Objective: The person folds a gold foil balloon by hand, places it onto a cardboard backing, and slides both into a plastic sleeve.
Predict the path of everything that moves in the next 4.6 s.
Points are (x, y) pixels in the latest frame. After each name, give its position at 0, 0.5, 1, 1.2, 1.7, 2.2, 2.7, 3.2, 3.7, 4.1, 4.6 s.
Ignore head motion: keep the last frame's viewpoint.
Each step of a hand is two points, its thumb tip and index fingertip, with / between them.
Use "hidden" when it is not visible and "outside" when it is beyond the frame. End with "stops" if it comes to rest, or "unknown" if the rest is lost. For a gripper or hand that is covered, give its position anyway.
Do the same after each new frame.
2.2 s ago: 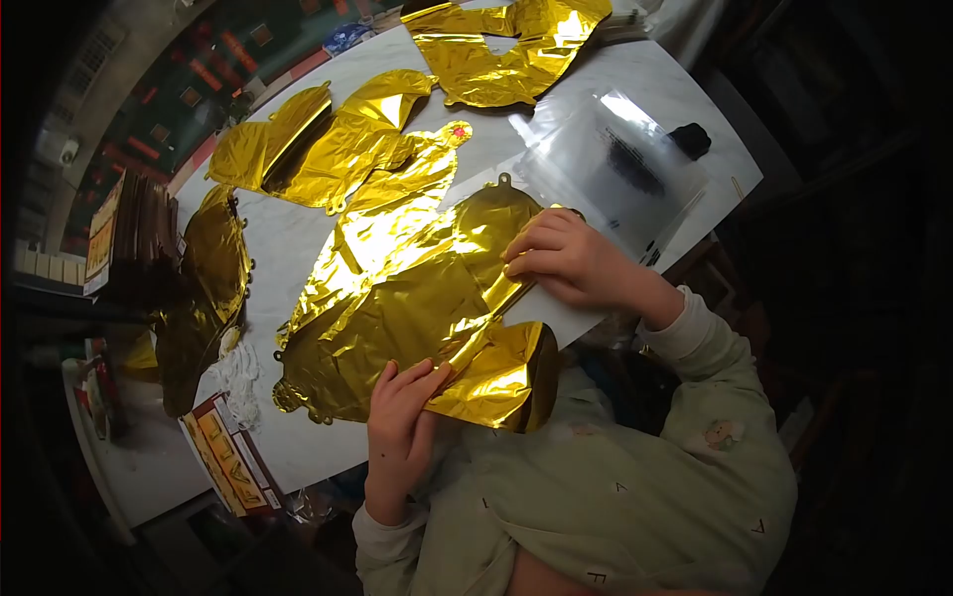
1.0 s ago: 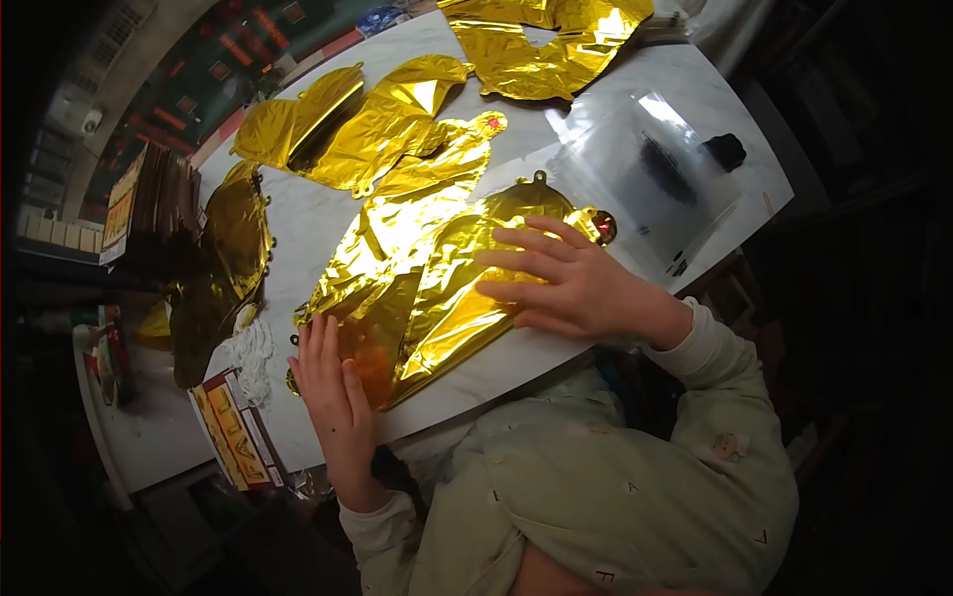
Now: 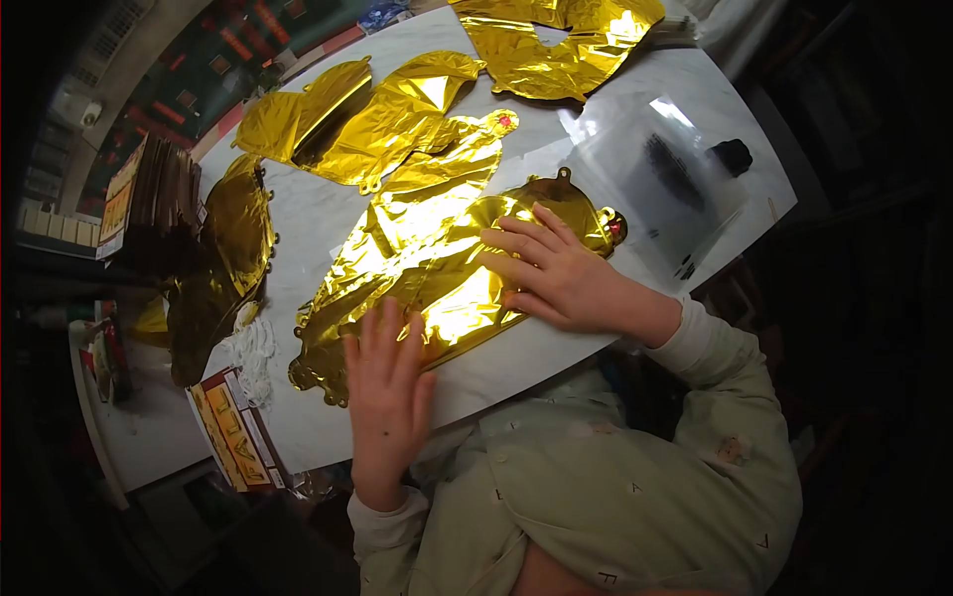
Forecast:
gold foil letter balloon: (439, 276) (438, 277) (437, 274) (435, 274) (425, 274) (422, 274) (417, 305) (426, 301) (434, 298) (436, 298) (419, 307)
right hand: (506, 303)/(483, 256) (482, 319)/(457, 259) (504, 299)/(513, 226) (508, 296)/(519, 222) (485, 233)/(479, 164) (423, 187)/(412, 167) (485, 263)/(459, 249) (504, 305)/(498, 281) (502, 310)/(504, 281) (468, 295)/(454, 265) unknown

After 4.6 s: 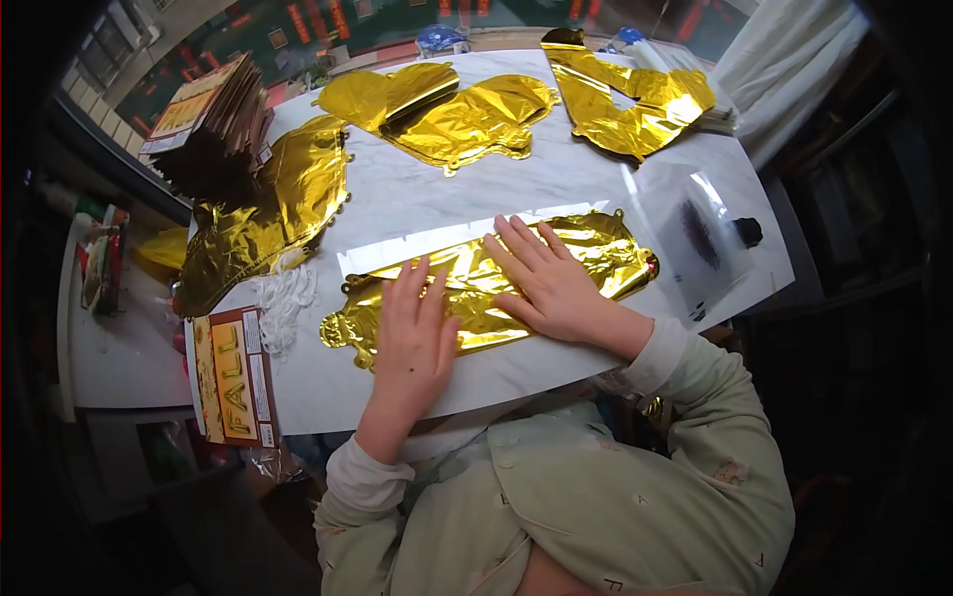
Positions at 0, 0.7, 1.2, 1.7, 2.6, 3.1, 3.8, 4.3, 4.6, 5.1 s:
left hand: (455, 319)/(441, 274) (364, 282)/(355, 273) (356, 281)/(350, 279) (363, 287)/(353, 281) (362, 287)/(360, 284) (373, 288)/(370, 281) (369, 290)/(368, 283) (367, 367)/(354, 358) (371, 453)/(344, 453) (394, 489)/(382, 469)

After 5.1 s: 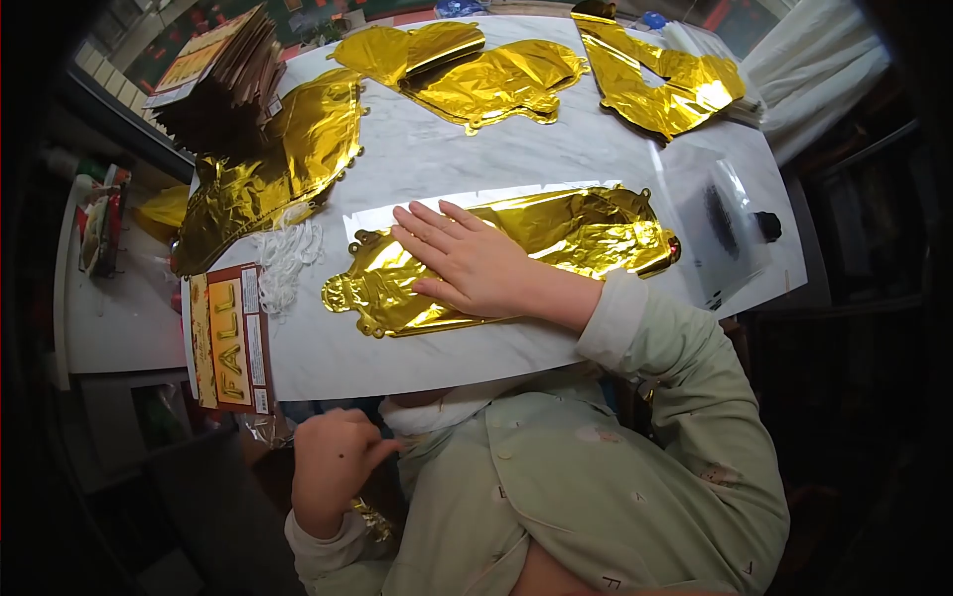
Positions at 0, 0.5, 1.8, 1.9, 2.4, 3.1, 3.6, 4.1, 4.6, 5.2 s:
FALL printed cardboard backing: (229, 340) (229, 340) (229, 340) (229, 340) (229, 340) (229, 340) (229, 340) (240, 345) (238, 337) (485, 257)
left hand: (392, 463)/(380, 441) (405, 302)/(385, 250) (399, 295)/(383, 240) (399, 293)/(387, 233) (446, 280)/(434, 216) unknown
right hand: (416, 287)/(396, 225) (416, 288)/(397, 227) (477, 277)/(457, 222) (475, 277)/(458, 220) (477, 277)/(465, 213) (499, 289)/(490, 217) (508, 288)/(502, 220) unknown

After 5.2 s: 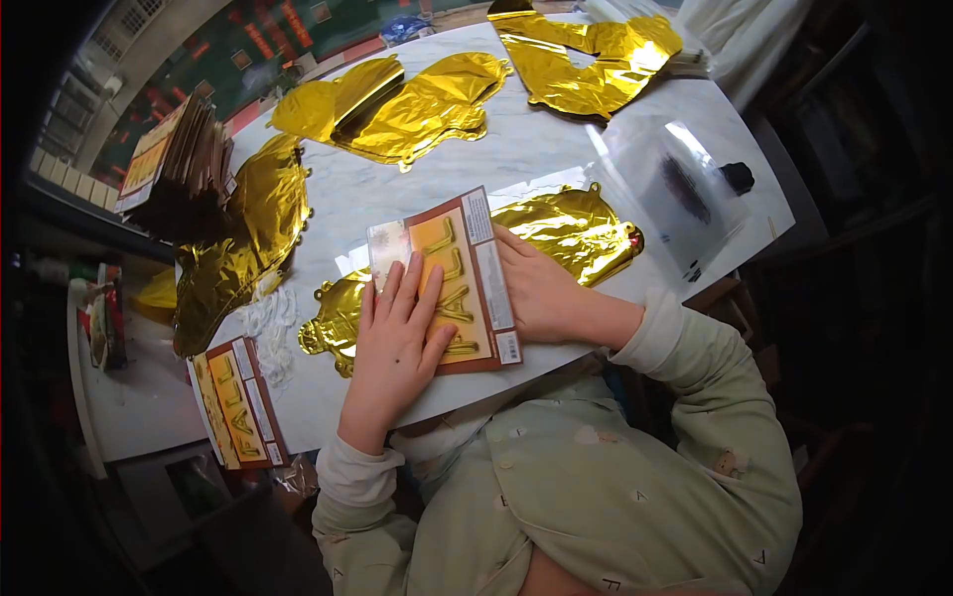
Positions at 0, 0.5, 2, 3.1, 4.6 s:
gold foil letter balloon: (474, 279) (474, 282) (523, 247) (512, 246) (419, 291)
left hand: (449, 328)/(437, 269) (450, 327)/(438, 269) (467, 329)/(449, 269) (460, 319)/(448, 269) (443, 341)/(425, 301)
right hand: (477, 319)/(449, 267) (544, 240)/(534, 198) (544, 210)/(541, 189) (546, 261)/(543, 235) (430, 354)/(409, 300)

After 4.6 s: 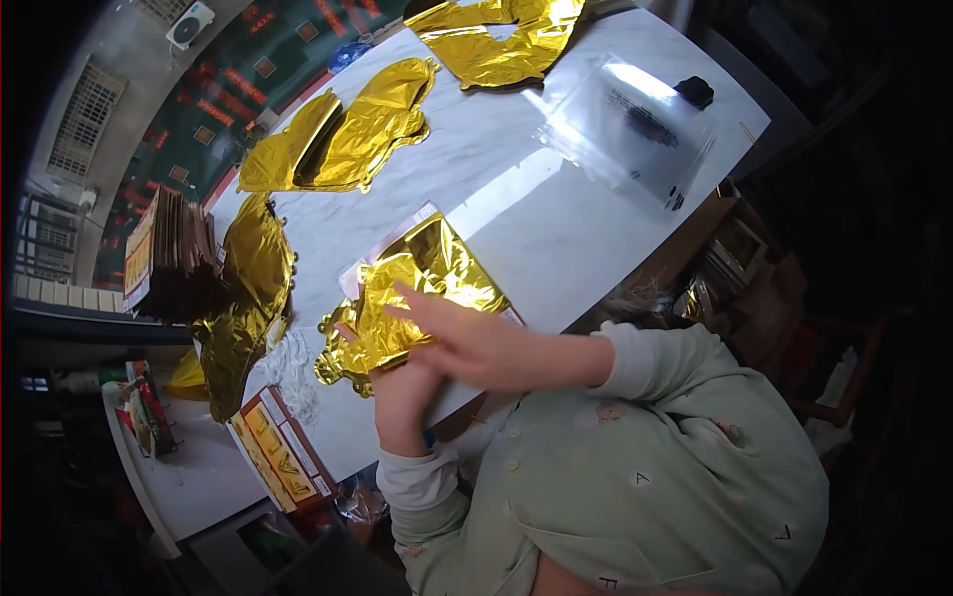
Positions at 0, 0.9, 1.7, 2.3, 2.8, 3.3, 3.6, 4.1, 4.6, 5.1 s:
gold foil letter balloon: (417, 298) (407, 306) (401, 311) (406, 315) (359, 336) (360, 335) (402, 318) (400, 310) stops
FALL printed cardboard backing: (429, 295) (441, 316) (448, 325) (451, 402) (392, 261) (439, 256) (457, 169) (557, 161) stops
left hand: (445, 338)/(420, 305) (439, 335)/(418, 309) (454, 359)/(414, 335) (449, 473)/(444, 449) (418, 370)/(409, 331) (439, 362)/(428, 319) (439, 361)/(399, 318) (428, 351)/(406, 310) (447, 319)/(415, 269) (453, 323)/(422, 267)
right hand: (423, 353)/(390, 308) (431, 300)/(403, 246) (435, 302)/(402, 252) (433, 301)/(403, 251) (439, 296)/(402, 257) (454, 231)/(438, 222) (512, 165)/(488, 131) (467, 298)/(450, 282) (462, 295)/(457, 279) (444, 284)/(445, 271)

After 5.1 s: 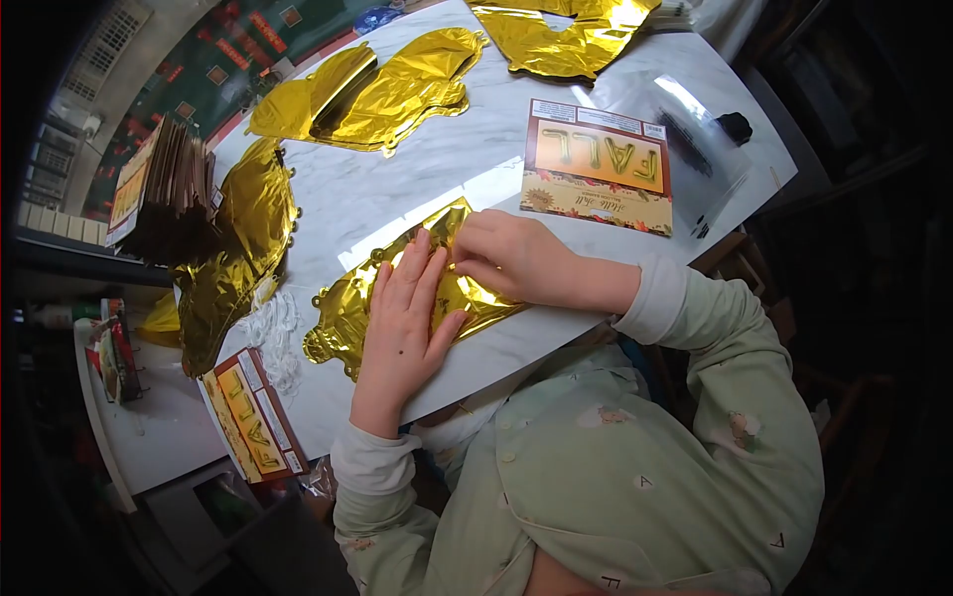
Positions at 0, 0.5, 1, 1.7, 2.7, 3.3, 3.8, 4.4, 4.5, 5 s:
gold foil letter balloon: (414, 286) (413, 288) (414, 288) (412, 290) (411, 290) (415, 286) (422, 289) (389, 304) stops
FALL printed cardboard backing: (597, 165) (597, 165) (597, 165) (597, 165) (597, 165) (597, 165) (597, 165) (582, 253) (527, 262) (501, 254)
left hand: (465, 313)/(442, 248) (464, 315)/(453, 259) (463, 316)/(453, 271) (460, 315)/(454, 277) (464, 324)/(460, 298) (470, 334)/(464, 295) (474, 352)/(465, 289) (473, 353)/(463, 293) (472, 352)/(460, 298) (472, 359)/(439, 290)
right hand: (462, 270)/(466, 257) (471, 285)/(472, 264) (475, 283)/(476, 271) (490, 303)/(484, 288) (475, 292)/(472, 282) (500, 304)/(476, 295) (569, 250)/(561, 196) (656, 273)/(642, 249) (619, 272)/(594, 264) (494, 290)/(453, 231)

